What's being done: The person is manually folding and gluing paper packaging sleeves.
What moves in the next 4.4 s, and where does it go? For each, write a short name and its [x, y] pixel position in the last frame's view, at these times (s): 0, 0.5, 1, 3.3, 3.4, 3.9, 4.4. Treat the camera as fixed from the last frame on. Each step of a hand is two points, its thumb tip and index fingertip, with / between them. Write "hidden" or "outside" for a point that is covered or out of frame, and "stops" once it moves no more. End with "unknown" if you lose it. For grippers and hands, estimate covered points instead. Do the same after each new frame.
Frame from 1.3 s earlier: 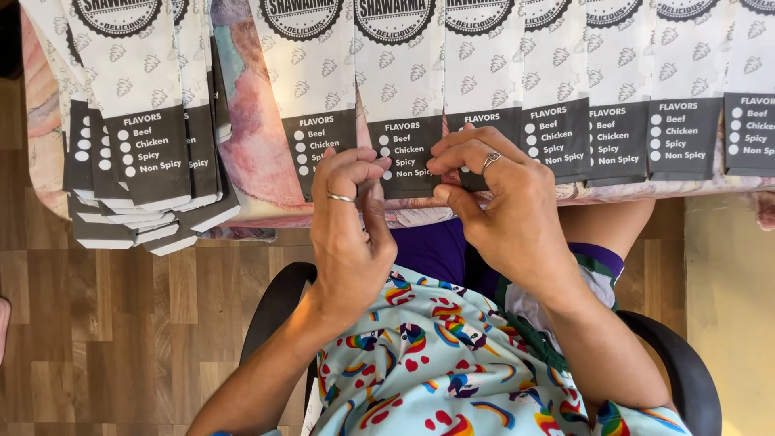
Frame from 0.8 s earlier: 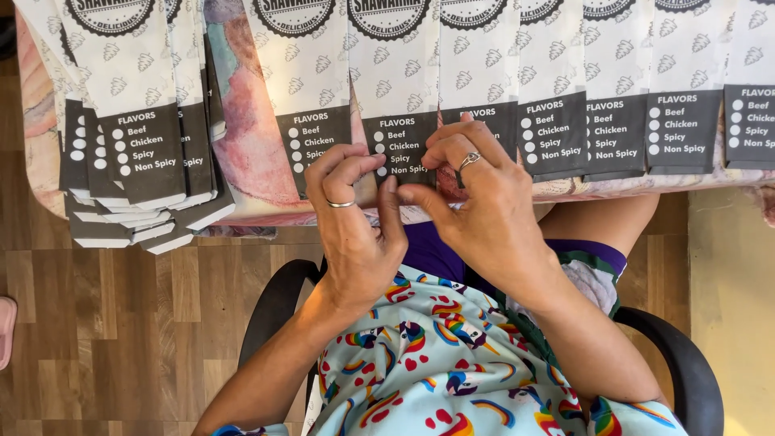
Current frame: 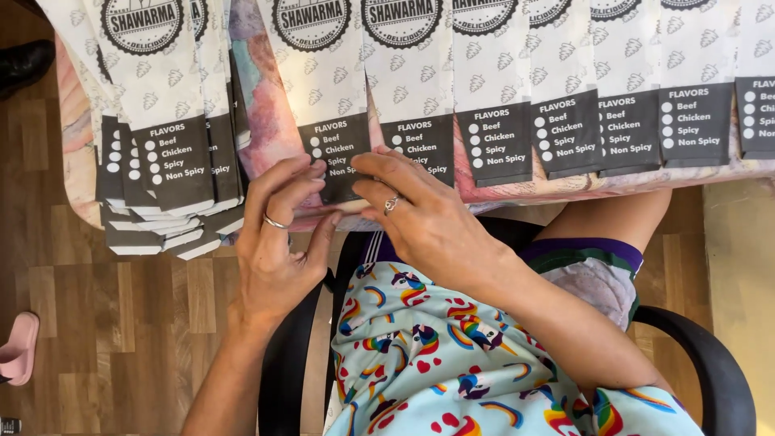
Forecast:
shawarma paper sleeve: [321, 80] [321, 87] [321, 86] hidden [395, 58] [453, 39] [602, 35]
shawarma paper sleeve: [490, 63] [490, 63] [490, 63] [490, 63] [490, 63] [517, 35] hidden
shawarma paper sleeve: [558, 53] [558, 53] [558, 53] [558, 53] [558, 53] [564, 35] hidden
shawarma paper sleeve: [625, 52] [625, 52] [625, 52] [625, 52] [625, 52] [625, 52] [676, 7]
shawarma paper sleeve: [694, 44] [694, 44] [694, 44] [694, 44] [694, 44] [694, 44] [705, 6]
shawarma paper sleeve: [757, 36] [757, 36] [757, 36] [757, 36] [757, 36] [773, 1] outside
left hand: [328, 202]/[318, 182] [326, 202]/[325, 206] [328, 195]/[312, 190] unknown
right hand: [367, 206]/[355, 186] [380, 194]/[374, 199] [365, 192]/[360, 171] outside [774, 148]/outside outside [737, 71]/outside

